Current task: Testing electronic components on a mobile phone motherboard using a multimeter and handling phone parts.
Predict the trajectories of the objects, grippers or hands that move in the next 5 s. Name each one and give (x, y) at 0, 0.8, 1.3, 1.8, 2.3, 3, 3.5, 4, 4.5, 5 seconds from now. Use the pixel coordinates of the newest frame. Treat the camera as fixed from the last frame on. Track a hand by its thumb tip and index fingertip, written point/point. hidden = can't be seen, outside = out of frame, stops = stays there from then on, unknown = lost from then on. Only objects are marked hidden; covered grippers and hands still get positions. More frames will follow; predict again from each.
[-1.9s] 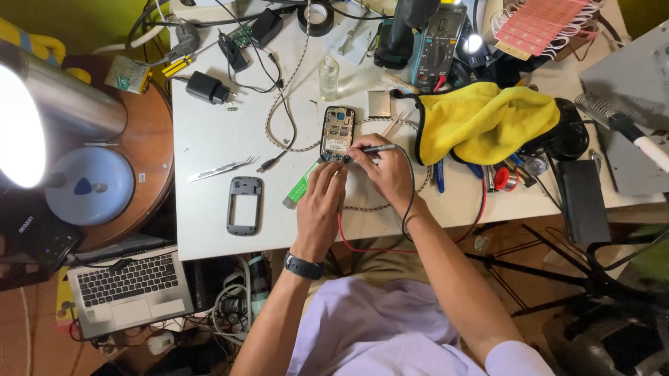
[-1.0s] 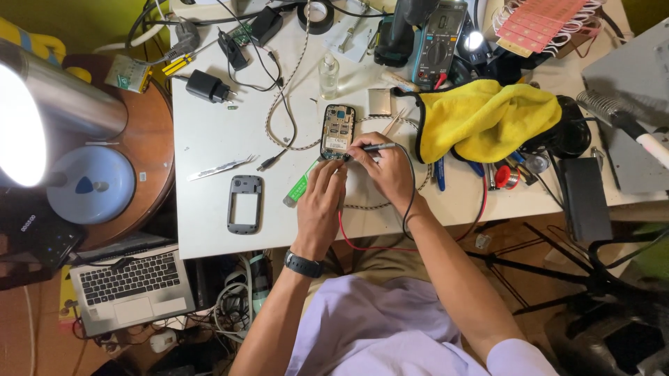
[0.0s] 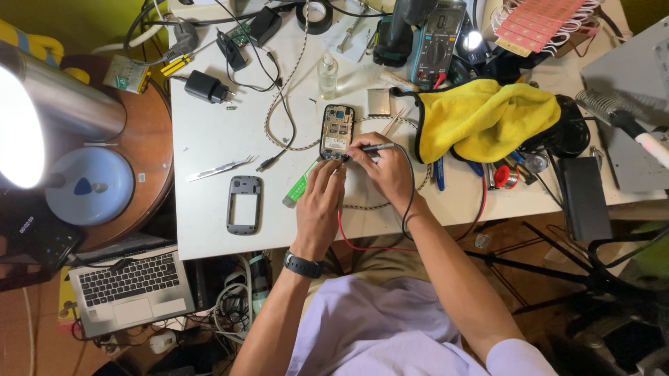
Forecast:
black multimeter probe: (374, 147) (374, 149) (373, 150) (372, 149) (373, 150) (374, 150) (373, 149) (383, 144) (386, 142) (388, 142)
left hand: (342, 177)/(344, 170) (341, 177)/(344, 170) (334, 175)/(334, 167) (335, 176)/(336, 167) (337, 176)/(337, 168) (336, 176)/(337, 169) (337, 175)/(336, 169) (326, 172)/(325, 162) stops
right hand: (346, 148)/(351, 148) (344, 150)/(350, 149) (344, 151)/(350, 147) (345, 150)/(350, 149) (345, 150)/(350, 149) (345, 150)/(350, 148) (345, 151)/(350, 149) (360, 139)/(359, 139) (366, 137)/(362, 134) (367, 137)/(363, 135)

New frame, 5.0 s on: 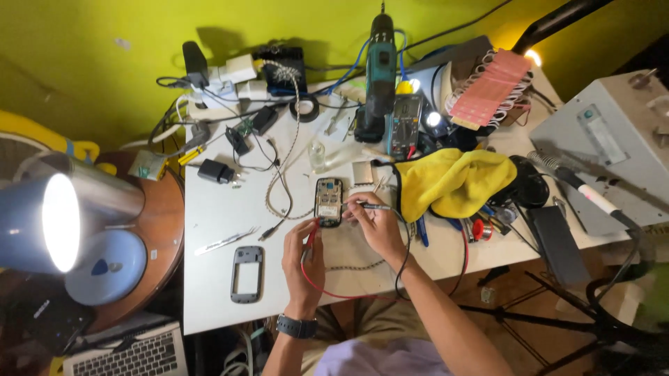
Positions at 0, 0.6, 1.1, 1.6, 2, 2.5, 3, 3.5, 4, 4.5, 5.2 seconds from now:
opened mobile phone with exposed motherboard: (328, 202) (331, 202) (332, 206) (330, 206) (331, 207) (339, 219) stops
black multimeter probe: (370, 206) (372, 200) (373, 197) (371, 195) (349, 222) (361, 215) (364, 207) (350, 228) (353, 227) (354, 225) (357, 220)
red multimeter probe: (310, 238) (315, 216) (309, 223) (286, 222) (291, 223) (306, 225) (308, 229) stops
left hand: (318, 233)/(315, 224) (327, 210)/(323, 204) (321, 219)/(318, 211) (293, 216)/(291, 208) (299, 215)/(296, 207) (316, 219)/(312, 210) (317, 225)/(313, 215) stops
right hand: (351, 203)/(348, 202) (359, 197)/(356, 192) (360, 197)/(355, 190) (364, 195)/(356, 185) (331, 218)/(329, 206) (346, 206)/(340, 193) (346, 202)/(348, 198) (331, 219)/(335, 215) (332, 219)/(337, 217) (335, 216)/(339, 217) (341, 209)/(344, 208)

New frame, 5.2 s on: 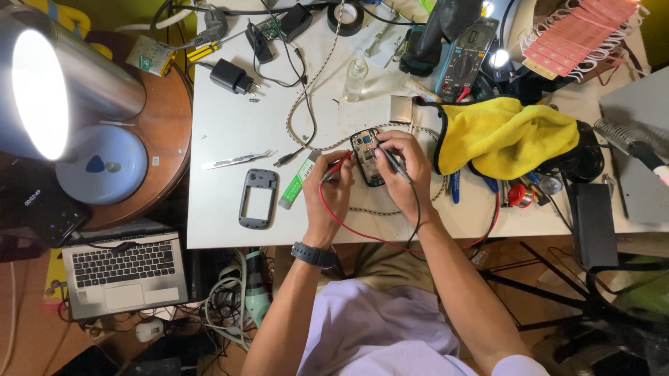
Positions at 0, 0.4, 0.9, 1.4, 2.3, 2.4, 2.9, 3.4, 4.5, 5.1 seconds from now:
black multimeter probe: (394, 163) (403, 155) (381, 164) (390, 156) (387, 151) (387, 150) (386, 151) (386, 151) (382, 154) (381, 155)
red multimeter probe: (334, 168) (338, 165) (317, 166) (319, 168) (358, 198) stops
left hand: (348, 162)/(346, 153) (351, 160)/(348, 149) (324, 155)/(327, 155) (324, 159)/(328, 160) (358, 196)/(366, 184) stops
right hand: (378, 147)/(383, 146) (391, 147)/(389, 125) (357, 175)/(367, 148) (382, 153)/(375, 141) (371, 152)/(372, 150) (370, 153)/(371, 151) (370, 154)/(371, 151) (369, 156)/(369, 153) stops

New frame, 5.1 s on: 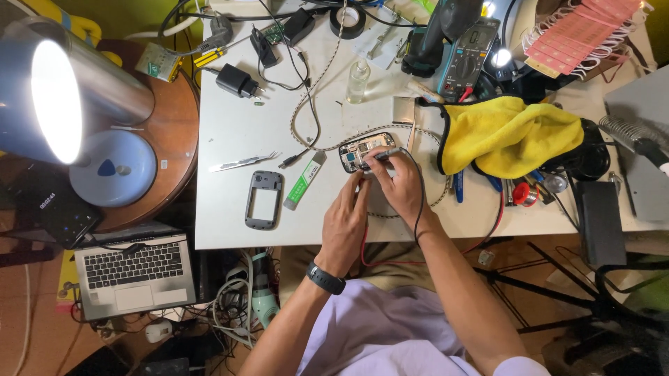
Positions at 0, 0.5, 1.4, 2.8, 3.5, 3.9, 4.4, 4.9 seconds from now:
black multimeter probe: (384, 155) (387, 157) (392, 177) (394, 168) (405, 162) (411, 165) (402, 169) (401, 167)
red multimeter probe: (363, 196) (322, 183) (329, 186) (327, 189) (322, 189) (343, 190) (349, 192) (345, 187)
left hand: (358, 194)/(370, 180) (328, 179)/(324, 170) (341, 181)/(338, 175) (338, 184)/(334, 180) (333, 181)/(331, 178) (356, 187)/(355, 174) (361, 188)/(363, 173) (357, 184)/(358, 171)
right hand: (368, 158)/(368, 153) (372, 157)/(371, 152) (376, 158)/(369, 147) (376, 158)/(372, 143) (392, 152)/(384, 139) (382, 154)/(383, 154) (377, 166)/(386, 164) (372, 167)/(382, 167)

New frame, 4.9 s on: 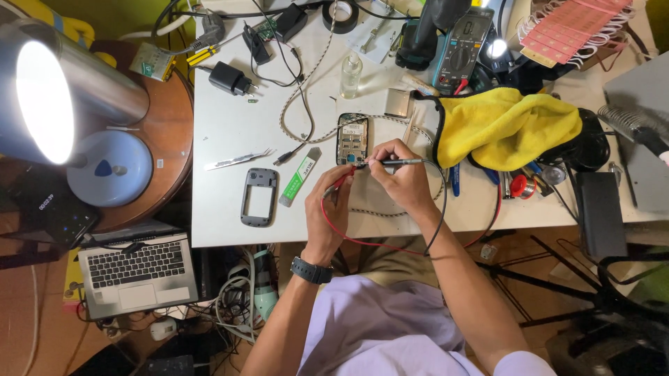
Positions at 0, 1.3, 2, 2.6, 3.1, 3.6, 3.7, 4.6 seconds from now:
black multimeter probe: (395, 162) (396, 163) (396, 162) (396, 163) (395, 163) (401, 160) (409, 157) (405, 153)
right hand: (367, 162)/(377, 162) (366, 162)/(376, 163) (367, 161)/(376, 162) (366, 162)/(375, 163) (366, 162)/(376, 163) (371, 158)/(380, 160) (378, 153)/(386, 155) (390, 144)/(379, 138)

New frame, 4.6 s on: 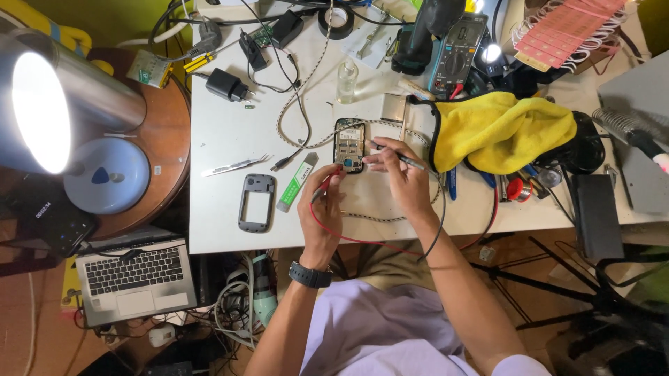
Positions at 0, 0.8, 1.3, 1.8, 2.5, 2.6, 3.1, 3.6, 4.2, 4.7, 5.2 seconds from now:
opened mobile phone with exposed motherboard: (349, 145) (349, 145) (350, 147) (350, 163) (349, 160) (351, 161) (377, 151) (387, 153) (377, 155) stops
black multimeter probe: (401, 158) (398, 159) (376, 158) (376, 158) (375, 159) (376, 156) (404, 159) (415, 153) (407, 156) (398, 158) (407, 155)
red multimeter probe: (323, 186) (296, 191) (304, 188) (311, 191) (310, 188) (311, 187) (338, 187) (340, 197) (345, 187) (344, 189) (353, 195)
left hand: (336, 177)/(337, 165) (302, 182)/(301, 169) (310, 180)/(311, 169) (321, 180)/(322, 171) (316, 181)/(316, 170) (315, 180)/(316, 170) (347, 184)/(349, 174) (348, 188)/(355, 172) (345, 191)/(348, 163) (338, 192)/(342, 161) (356, 193)/(353, 170)
right hand: (387, 149)/(376, 142) (378, 151)/(375, 145) (347, 171)/(356, 150) (359, 163)/(358, 156) (346, 174)/(354, 152) (345, 177)/(356, 151) (363, 162)/(389, 136) (403, 145)/(403, 136) (392, 153)/(393, 130) (382, 164)/(378, 133) (391, 168)/(394, 148)

